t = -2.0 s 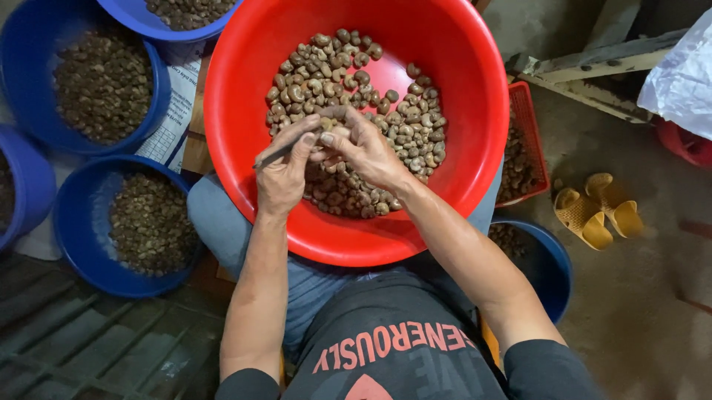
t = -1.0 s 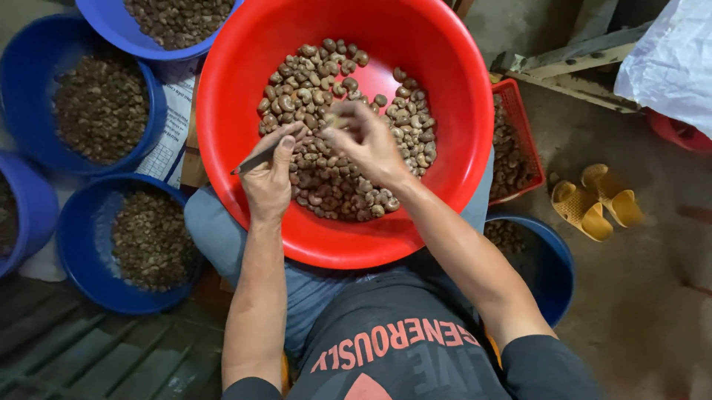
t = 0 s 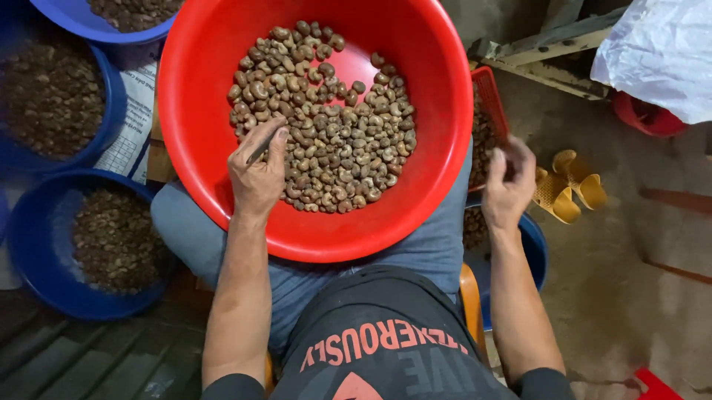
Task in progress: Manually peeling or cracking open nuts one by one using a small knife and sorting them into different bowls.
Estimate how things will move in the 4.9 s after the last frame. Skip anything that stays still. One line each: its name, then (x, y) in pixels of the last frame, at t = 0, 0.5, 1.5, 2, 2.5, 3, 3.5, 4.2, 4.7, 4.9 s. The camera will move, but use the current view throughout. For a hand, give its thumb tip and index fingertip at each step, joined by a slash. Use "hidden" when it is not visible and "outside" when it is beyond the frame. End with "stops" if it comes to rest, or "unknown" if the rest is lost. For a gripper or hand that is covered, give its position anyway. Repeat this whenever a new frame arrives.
small dark knife: (261, 148) (263, 144) (256, 152) (250, 152) (249, 157) (252, 149) (261, 149) stops
cashew nut: hidden hidden (305, 135) (303, 133) (303, 137) (519, 140) hidden hidden hidden hidden
right hand: (500, 150)/(513, 136) (359, 123)/(355, 113) (312, 137)/(302, 112) (306, 140)/(302, 114) (313, 139)/(295, 121) (519, 145)/(528, 135) (500, 202)/(510, 201) (350, 105)/(339, 88) (348, 106)/(347, 85) (345, 106)/(343, 83)

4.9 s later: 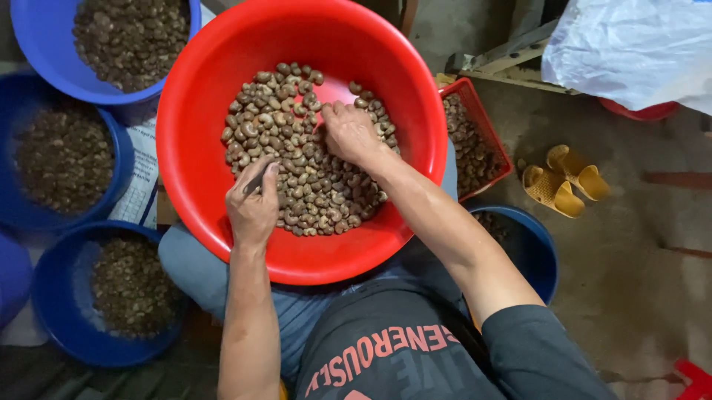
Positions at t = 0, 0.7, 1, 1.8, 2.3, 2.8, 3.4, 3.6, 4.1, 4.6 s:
small dark knife: (257, 180) (237, 186) (236, 189) (233, 190) (235, 193) (234, 192) (226, 192) stops
left hand: (275, 166)/(274, 158) (258, 164)/(260, 155) (264, 169)/(266, 161) (259, 169)/(264, 159) (263, 172)/(266, 159) (264, 169)/(267, 160) (256, 170)/(262, 162) stops
right hand: (334, 130)/(330, 109) (277, 151)/(272, 139) (270, 174)/(268, 148) (278, 169)/(272, 145) (280, 165)/(270, 144) (276, 164)/(268, 141) (281, 166)/(271, 147) (271, 171)/(265, 147) (280, 163)/(270, 141) (281, 165)/(276, 149)

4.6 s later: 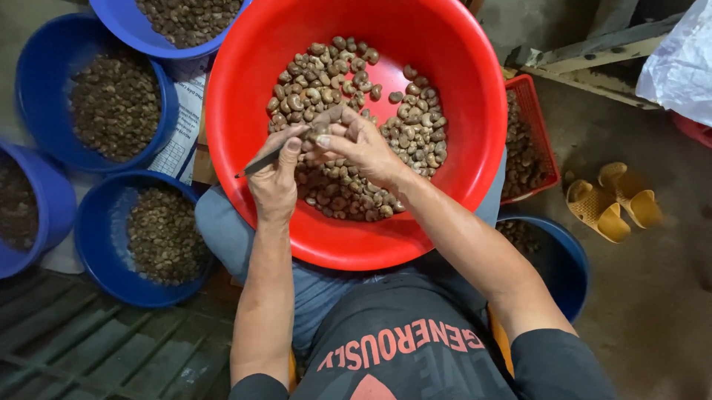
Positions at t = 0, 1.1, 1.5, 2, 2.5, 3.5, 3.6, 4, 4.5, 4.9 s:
small dark knife: (266, 160) (281, 159) (292, 158) (282, 155) (270, 163) (272, 165) (267, 166) (271, 165) (280, 161) (281, 161)
cashew nut: hidden hidden hidden (335, 141) (317, 133) (321, 132) (320, 133) (319, 135) (324, 140) (325, 140)
left hand: (298, 140)/(304, 130) (304, 143)/(306, 134) (309, 144)/(311, 136) (304, 141)/(306, 130) (302, 142)/(310, 131) (307, 146)/(311, 134) (303, 148)/(308, 134) (304, 145)/(310, 134) (312, 147)/(315, 137) (312, 146)/(317, 136)
right hand: (322, 139)/(318, 122) (539, 200)/(548, 197) (380, 139)/(375, 125) (337, 150)/(341, 136) (327, 139)/(326, 123) (328, 139)/(319, 118) (328, 139)/(318, 119) (330, 144)/(326, 124) (327, 148)/(329, 121) (329, 141)/(324, 106)

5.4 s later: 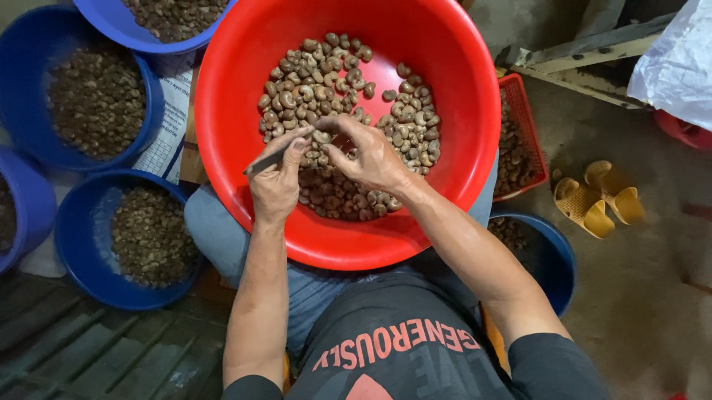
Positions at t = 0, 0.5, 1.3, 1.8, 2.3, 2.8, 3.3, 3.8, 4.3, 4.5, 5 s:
small dark knife: (271, 159) (284, 159) (292, 159) (299, 159) (267, 161) (270, 161) (260, 156) (259, 159) (262, 159) (265, 159) (260, 163)
cashew nut: (322, 137) (539, 162) hidden hidden hidden hidden hidden hidden hidden hidden hidden
left hand: (298, 142)/(304, 131) (306, 142)/(309, 133) (310, 142)/(312, 135) (315, 149)/(315, 140) (294, 141)/(296, 132) (301, 141)/(307, 128) (288, 139)/(294, 128) (287, 140)/(296, 129) (292, 140)/(299, 127) stops
right hand: (327, 143)/(318, 119) (541, 165)/(543, 163) (473, 116)/(481, 100) (353, 103)/(352, 96) (332, 113)/(333, 100) (320, 136)/(310, 119) (317, 133)/(310, 120) (315, 140)/(312, 123) stops

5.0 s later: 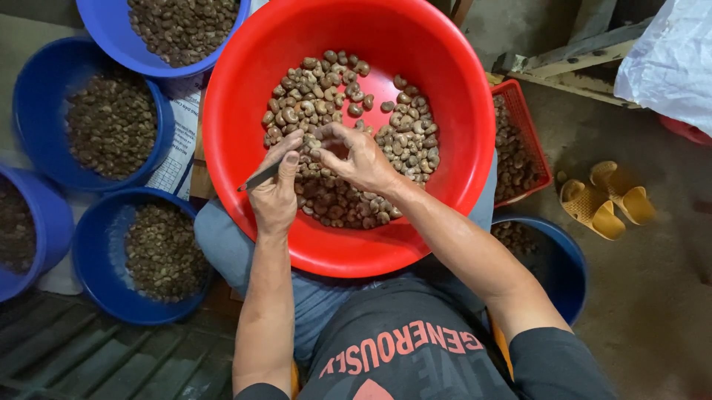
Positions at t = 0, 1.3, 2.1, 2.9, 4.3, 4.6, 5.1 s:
small dark knife: (265, 174) (266, 177) (267, 170) (281, 174) (271, 175) (270, 175) (265, 173)
right hand: (317, 150)/(315, 135) (318, 151)/(319, 133) (521, 198)/(529, 196) (419, 111)/(420, 91) (324, 142)/(318, 131) (321, 148)/(316, 135) (313, 160)/(310, 130)

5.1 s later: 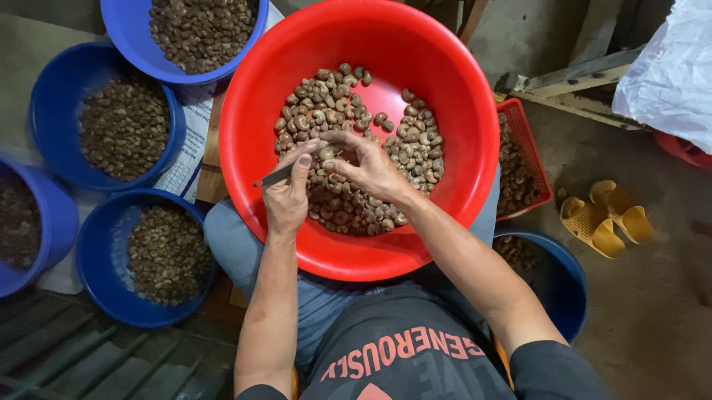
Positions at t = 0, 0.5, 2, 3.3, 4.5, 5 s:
small dark knife: (280, 174) (284, 177) (279, 177) (286, 176) (290, 174) (299, 181)
left hand: (305, 158)/(317, 148) (314, 160)/(320, 152) (305, 158)/(311, 146) (310, 161)/(317, 149) (314, 156)/(319, 149) (320, 163)/(322, 157)
right hand: (326, 164)/(324, 135) (324, 164)/(324, 132) (327, 162)/(323, 138) (329, 163)/(324, 154) (527, 228)/(533, 231) (371, 120)/(366, 115)

